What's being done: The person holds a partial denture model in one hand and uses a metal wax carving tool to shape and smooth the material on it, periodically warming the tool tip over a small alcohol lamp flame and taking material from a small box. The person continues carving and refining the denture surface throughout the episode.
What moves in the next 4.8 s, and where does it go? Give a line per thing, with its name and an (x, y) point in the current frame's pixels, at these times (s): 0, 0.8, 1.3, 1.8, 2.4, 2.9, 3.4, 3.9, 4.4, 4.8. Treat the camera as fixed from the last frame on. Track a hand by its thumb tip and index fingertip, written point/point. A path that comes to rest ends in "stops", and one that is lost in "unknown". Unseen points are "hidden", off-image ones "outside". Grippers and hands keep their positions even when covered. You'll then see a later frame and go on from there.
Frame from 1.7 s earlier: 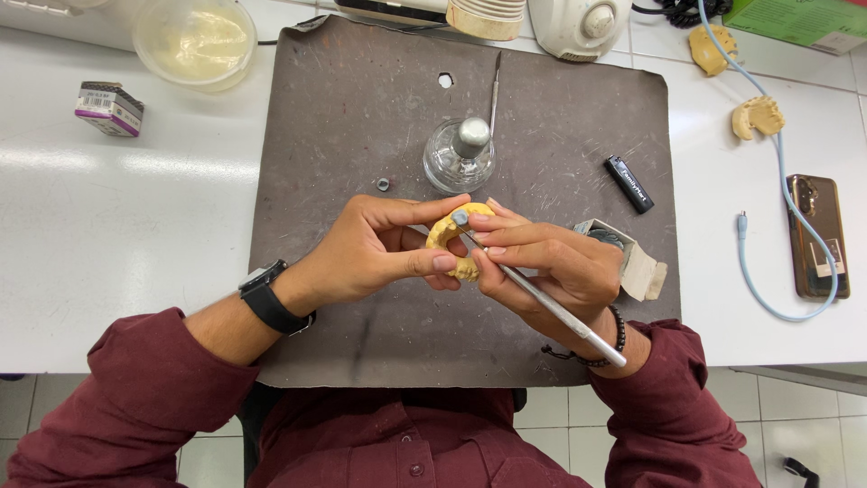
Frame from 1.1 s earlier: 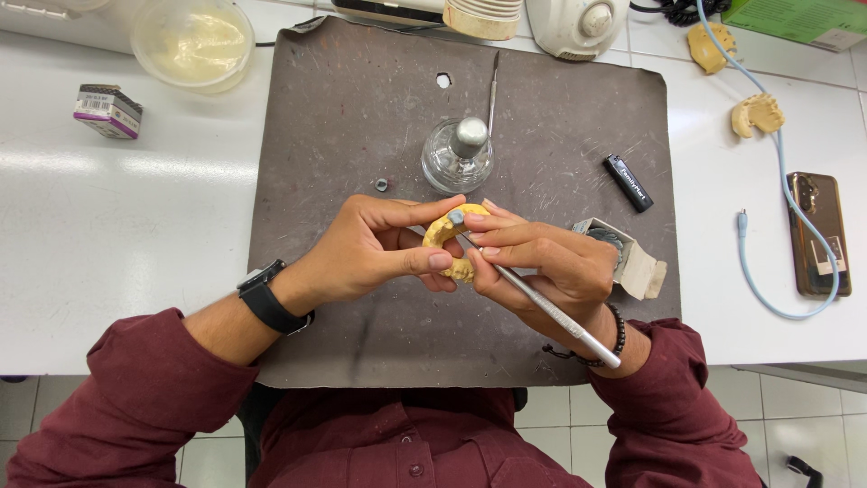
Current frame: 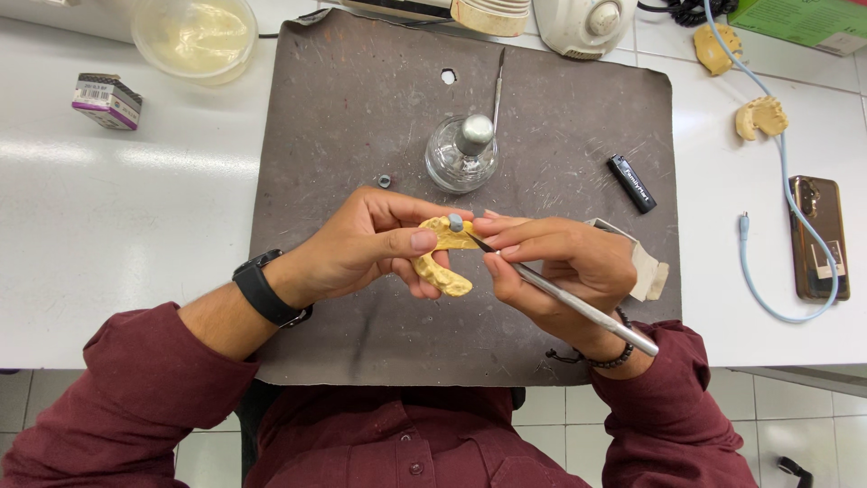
yellow dental arch model with blue wax tooth: (442, 252) (442, 253) (440, 254) (442, 249) (445, 250) (448, 235) (443, 229) (450, 241) stops
metal carving knife: (562, 294) (545, 295) (546, 294) (573, 285) (552, 296) (573, 280) (554, 288) (550, 296) (544, 299) (543, 300)
left hand: (430, 232)/(467, 217) (437, 235)/(467, 221) (435, 235)/(465, 222) (434, 239)/(469, 207) (440, 255)/(473, 209) (450, 277)/(470, 186) (449, 264)/(465, 182) (455, 280)/(479, 198) (454, 275)/(477, 199) (453, 273)/(478, 200)
right hand: (488, 258)/(507, 246) (472, 253)/(488, 246) (469, 256)/(485, 248) (494, 247)/(514, 242) (475, 254)/(495, 251) (503, 237)/(520, 231) (480, 258)/(493, 248) (478, 259)/(496, 253) (473, 261)/(488, 252) (471, 261)/(485, 254)

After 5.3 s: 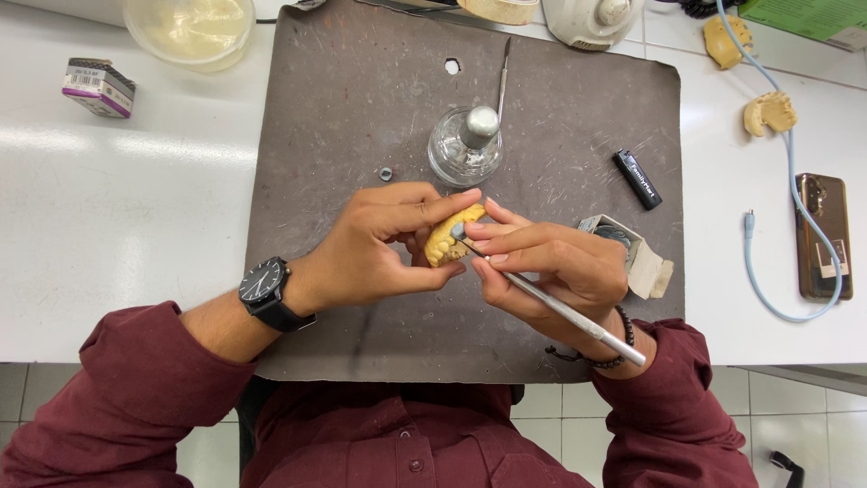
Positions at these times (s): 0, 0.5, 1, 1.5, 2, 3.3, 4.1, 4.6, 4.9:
yellow dental arch model with blue wax tooth: (451, 235) (450, 235) (450, 236) (447, 229) (437, 217) (457, 229) (429, 205) (465, 212) (455, 250)
metal carving knife: (551, 301) (548, 305) (549, 306) (544, 305) (604, 280) (556, 297) (564, 254) (538, 252) (539, 275)
left hand: (453, 268)/(481, 197) (450, 267)/(480, 197) (450, 267)/(480, 198) (451, 257)/(476, 189) (448, 244)/(461, 164) (452, 264)/(480, 177) (456, 246)/(453, 155) (447, 246)/(447, 139) (455, 286)/(481, 191)
right hand: (477, 263)/(495, 256) (475, 262)/(489, 256) (475, 265)/(492, 260) (473, 265)/(490, 260) (538, 226)/(519, 206) (494, 255)/(511, 250) (506, 223)/(506, 197) (473, 245)/(495, 199) (472, 277)/(490, 237)

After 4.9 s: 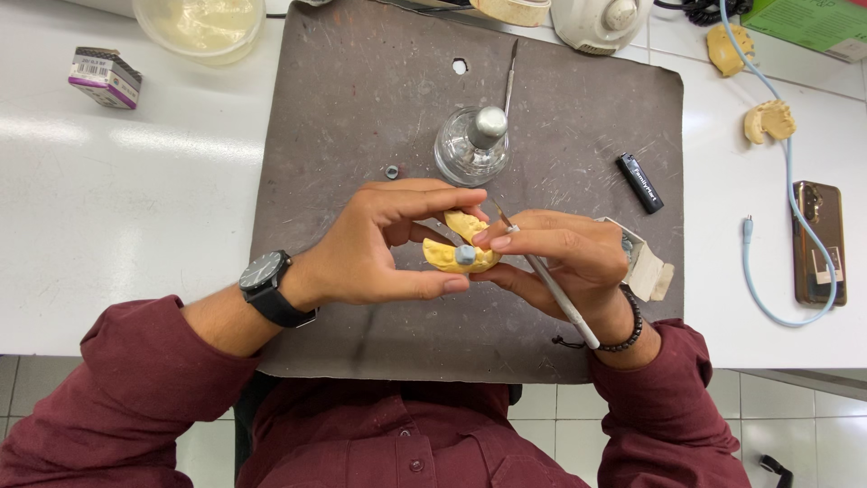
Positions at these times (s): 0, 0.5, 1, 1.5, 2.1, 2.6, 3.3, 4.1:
yellow dental arch model with blue wax tooth: (461, 248) (454, 201) (447, 200) (455, 216) stops
metal carving knife: (545, 275) (610, 253) (571, 272) (568, 288) (564, 289) (561, 294) (556, 300) (558, 300)
left hand: (460, 284)/(489, 190) (464, 251)/(463, 151) (468, 251)/(458, 156) (469, 268)/(465, 183) (472, 259)/(465, 174) (472, 257)/(465, 173) (470, 266)/(465, 179) (473, 258)/(464, 169)
right hand: (476, 276)/(496, 236) (558, 226)/(541, 191) (503, 257)/(508, 231) (494, 260)/(516, 251) (490, 258)/(509, 250) (488, 259)/(509, 252) (487, 265)/(506, 258) (488, 266)/(507, 258)

